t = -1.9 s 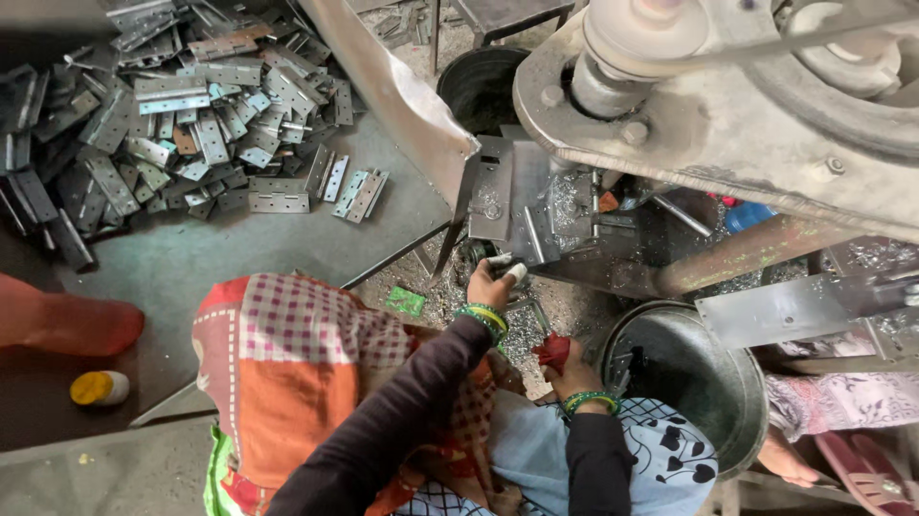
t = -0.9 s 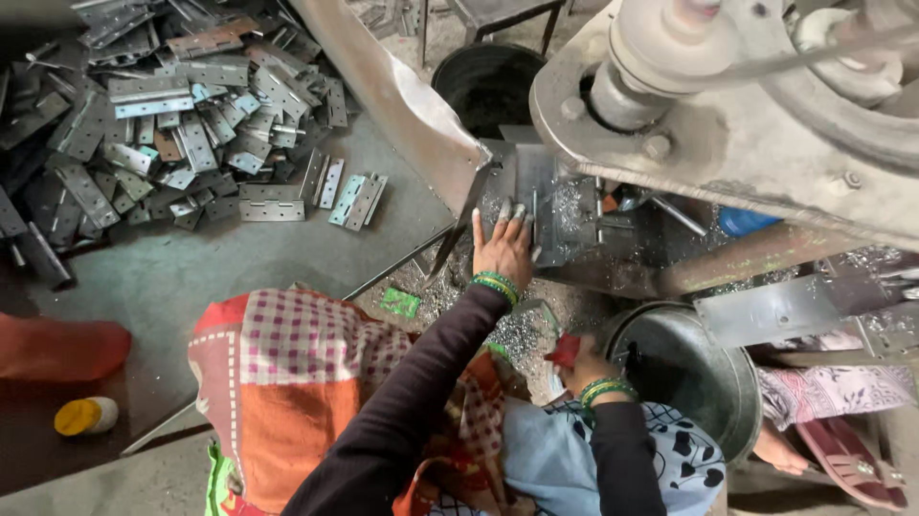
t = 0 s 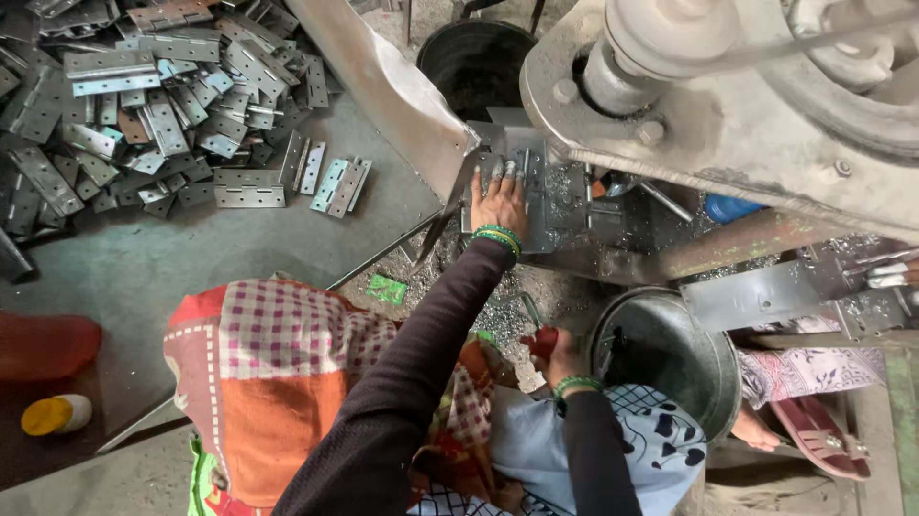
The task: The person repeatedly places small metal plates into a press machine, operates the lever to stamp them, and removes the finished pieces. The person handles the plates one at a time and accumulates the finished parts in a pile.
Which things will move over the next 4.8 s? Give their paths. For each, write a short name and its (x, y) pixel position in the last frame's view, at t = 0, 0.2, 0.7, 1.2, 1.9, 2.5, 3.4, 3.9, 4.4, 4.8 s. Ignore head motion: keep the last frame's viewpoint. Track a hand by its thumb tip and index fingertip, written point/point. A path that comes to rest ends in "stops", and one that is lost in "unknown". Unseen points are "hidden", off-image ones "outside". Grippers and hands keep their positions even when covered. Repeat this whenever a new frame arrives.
steel hinge: (521, 178) (521, 174) (519, 160) (521, 162) (523, 249) (514, 221) (519, 203) (520, 187) (517, 174) (520, 163)
left hand: (516, 203)/(516, 172) (523, 199)/(521, 171) (513, 186)/(515, 160) (511, 184)/(518, 161) (494, 262)/(511, 240) (541, 257)/(538, 231) (527, 227)/(516, 197) (513, 222)/(512, 201) (508, 203)/(514, 180) (510, 186)/(515, 161)

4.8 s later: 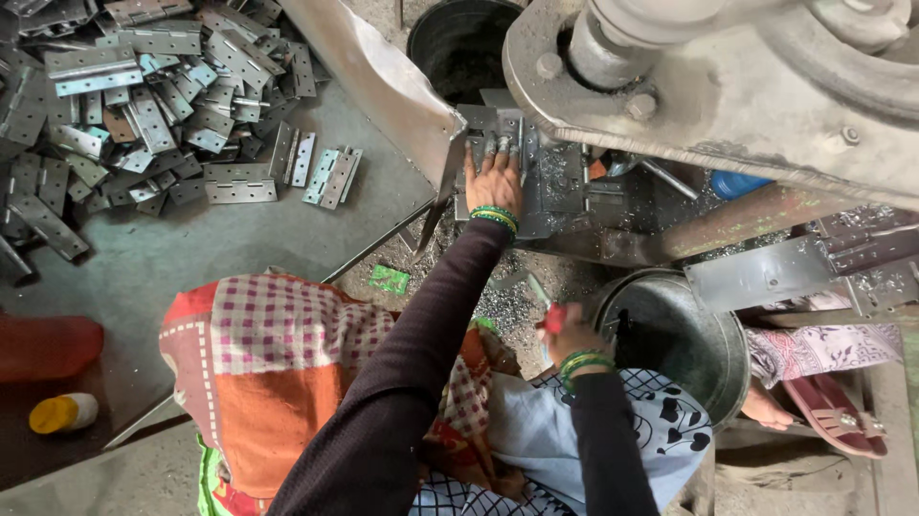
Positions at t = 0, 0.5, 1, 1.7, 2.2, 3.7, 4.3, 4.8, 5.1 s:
steel hinge: (333, 178) (333, 178) (333, 178) (326, 174) (501, 207) (515, 179) (518, 175) (517, 160) (516, 156)
left hand: (507, 170)/(512, 144) (504, 200)/(509, 172) (432, 222)/(451, 207) (334, 186)/(319, 189) (492, 225)/(494, 217) (508, 209)/(510, 175) (510, 205)/(511, 175) (506, 184)/(514, 153) (509, 183)/(516, 149)

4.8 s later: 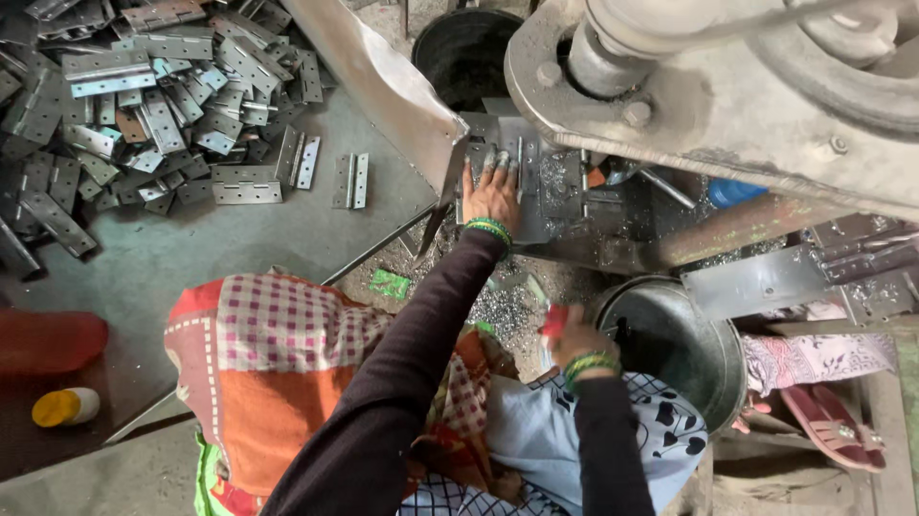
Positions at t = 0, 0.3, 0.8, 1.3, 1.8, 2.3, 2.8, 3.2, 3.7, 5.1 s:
steel hinge: (517, 168) (517, 164) (515, 149) (520, 236) (519, 200) (514, 200) (515, 198) (514, 195) (517, 184) (517, 148)
crank lever with red cloth-wrapped handle: (554, 321) (549, 331) (539, 337) (547, 324) (540, 325) (559, 308) (552, 327) (544, 330) stops
left hand: (506, 191)/(514, 161) (509, 190)/(517, 157) (515, 178)/(517, 153) (505, 258)/(505, 229) (534, 230)/(522, 202) (516, 231)/(505, 190) (507, 233)/(512, 195) (505, 231)/(509, 206) (507, 212)/(511, 183) (507, 206)/(520, 169)
right hand: (552, 339)/(573, 318) (548, 349)/(571, 317) (534, 354)/(555, 321) (540, 344)/(564, 312) (533, 343)/(553, 310) (551, 334)/(579, 310) (546, 345)/(570, 319) (530, 338)/(556, 318) (541, 342)/(562, 315) (540, 346)/(563, 319)

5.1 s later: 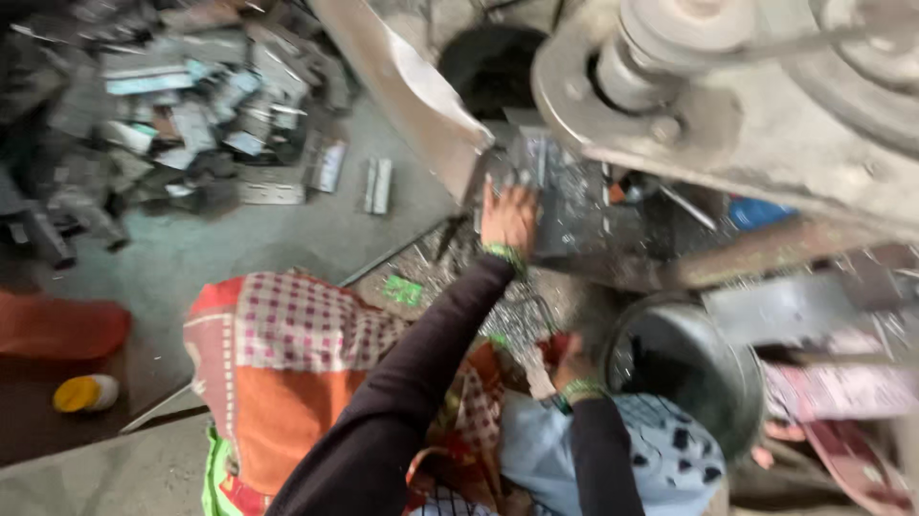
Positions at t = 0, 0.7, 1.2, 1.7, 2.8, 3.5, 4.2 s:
steel hinge: (373, 185) (373, 185) (377, 174) (367, 184) (516, 211) (531, 212) (532, 209)
crank lever with red cloth-wrapped handle: (554, 348) (556, 342) (549, 349) (536, 339) (547, 343) (567, 332) (571, 328)
left hand: (525, 218)/(539, 181) (502, 276)/(519, 237) (377, 205)/(373, 208) (363, 188)/(348, 186) (494, 237)/(501, 216) (539, 244)/(526, 196) (529, 240)/(527, 209)
right hand: (551, 360)/(576, 334) (547, 360)/(572, 330) (542, 368)/(565, 337) (526, 360)/(553, 334) (536, 362)/(560, 330) (560, 354)/(588, 333) (567, 353)/(591, 327)

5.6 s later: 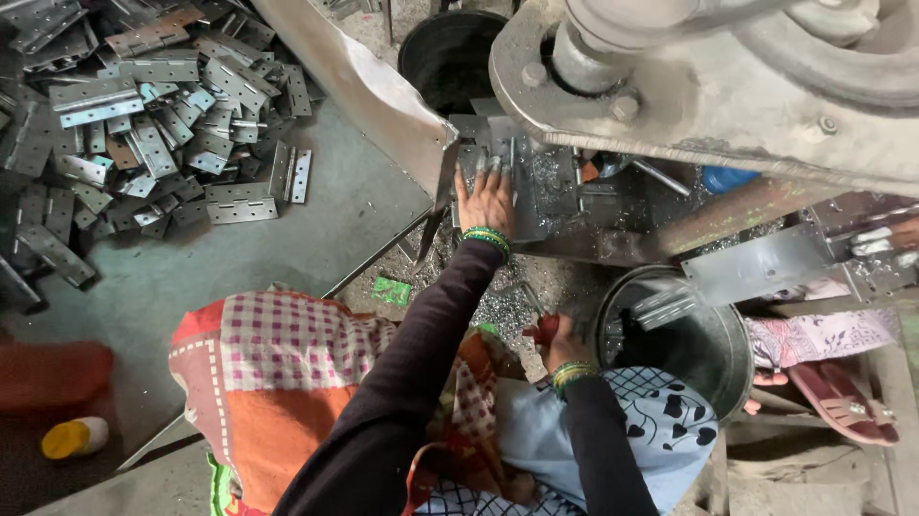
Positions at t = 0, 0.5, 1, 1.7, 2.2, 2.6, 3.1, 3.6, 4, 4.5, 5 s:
steel hinge: (508, 163) (506, 151) (506, 195) (504, 163) (504, 206) (507, 196) (507, 194) (509, 181) (508, 180) (509, 176) (508, 164)
crank lever with red cloth-wrapped handle: (546, 330) (542, 331) (548, 318) (537, 325) (550, 315) (545, 327) (543, 328) (555, 318) (561, 305) (551, 323) (547, 327)
left hand: (509, 192)/(503, 165) (502, 176)/(505, 150) (499, 250)/(497, 201) (514, 204)/(504, 194) (518, 234)/(499, 191) (510, 225)/(502, 190) (504, 235)/(503, 198) (503, 211)/(504, 183) (503, 212)/(503, 187) (502, 208)/(503, 186) (501, 192)/(502, 164)
right hand: (538, 343)/(560, 312) (551, 338)/(563, 310) (547, 342)/(568, 311) (532, 341)/(548, 308) (542, 338)/(572, 307) (537, 342)/(558, 311) (534, 335)/(559, 306) (550, 333)/(574, 308) (553, 327)/(579, 301) (544, 343)/(568, 312) (541, 346)/(563, 308)

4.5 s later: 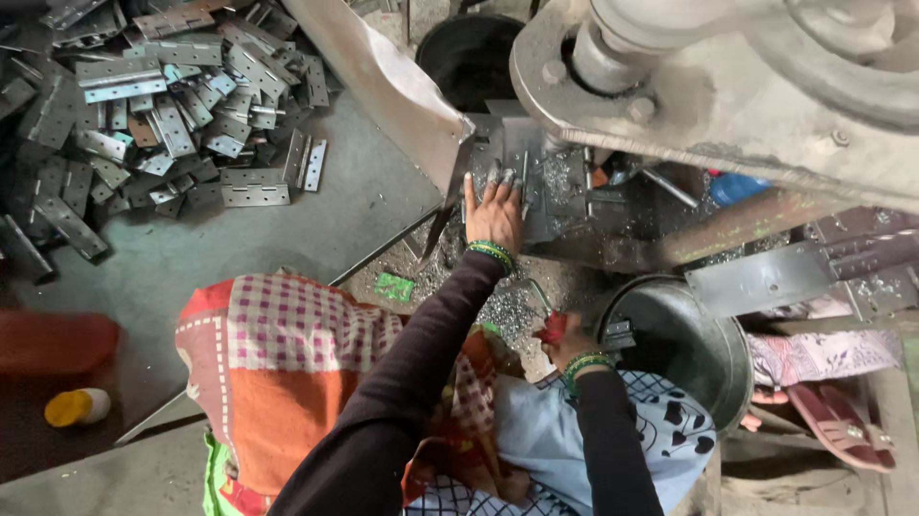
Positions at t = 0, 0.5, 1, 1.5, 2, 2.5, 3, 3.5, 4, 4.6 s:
steel hinge: (520, 178) (519, 166) (519, 147) (518, 121) hidden hidden hidden hidden hidden hidden
steel hinge: (304, 162) (304, 162) (304, 162) (304, 162) (304, 162) (336, 171) (486, 208) (488, 218) (522, 225) (517, 191)
left hand: (511, 208)/(513, 187) (511, 193)/(513, 166) (516, 178)/(519, 153) (536, 192)/(520, 151) (388, 198)/(396, 181) (325, 173)/(310, 175) (458, 230)/(452, 221) (480, 234)/(478, 228) (518, 264)/(495, 240) (515, 221)/(509, 190)

